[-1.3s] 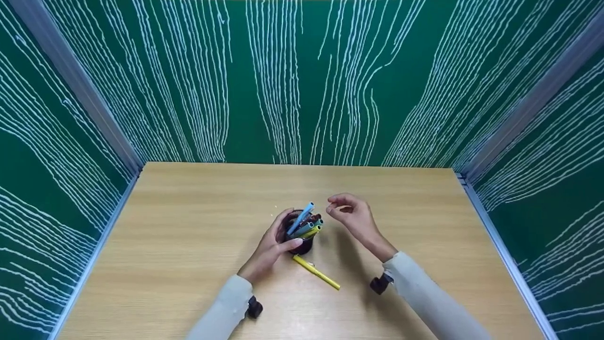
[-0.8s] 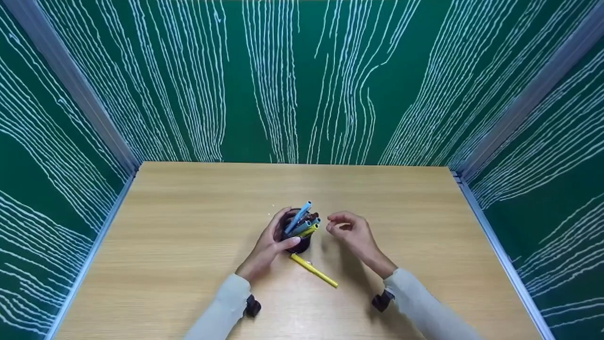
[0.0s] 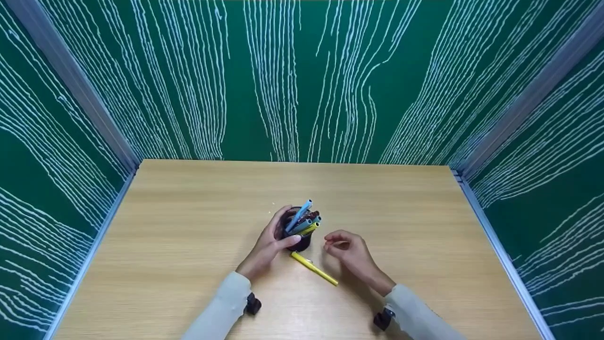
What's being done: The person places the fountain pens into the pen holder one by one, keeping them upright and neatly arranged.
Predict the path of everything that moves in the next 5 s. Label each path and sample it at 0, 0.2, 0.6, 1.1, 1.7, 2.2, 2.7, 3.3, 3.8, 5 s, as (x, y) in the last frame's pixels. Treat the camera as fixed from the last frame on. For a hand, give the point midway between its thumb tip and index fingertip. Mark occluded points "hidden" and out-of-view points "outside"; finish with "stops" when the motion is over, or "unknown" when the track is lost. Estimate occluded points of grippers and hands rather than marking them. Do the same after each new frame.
yellow fountain pen: (314, 268) (314, 268) (314, 268) (314, 268) (313, 266) (313, 268) (313, 267) (313, 266) (317, 265) (344, 243)
right hand: (337, 242) (333, 246) (327, 252) (321, 258) (319, 262) (317, 265) (318, 265) (319, 264) (323, 264) (354, 241)

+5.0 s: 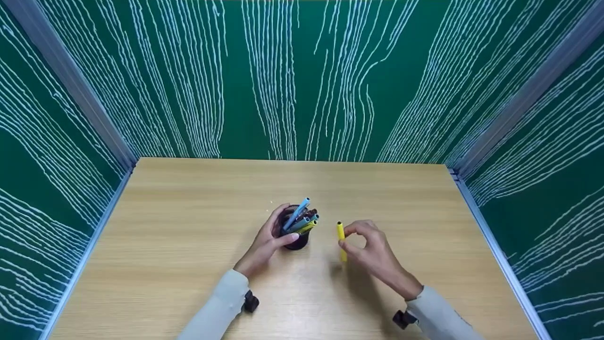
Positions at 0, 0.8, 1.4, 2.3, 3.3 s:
yellow fountain pen: (342, 241) (340, 210) (330, 201) (313, 198) (307, 218)
right hand: (352, 238) (351, 207) (342, 198) (326, 193) (325, 208)

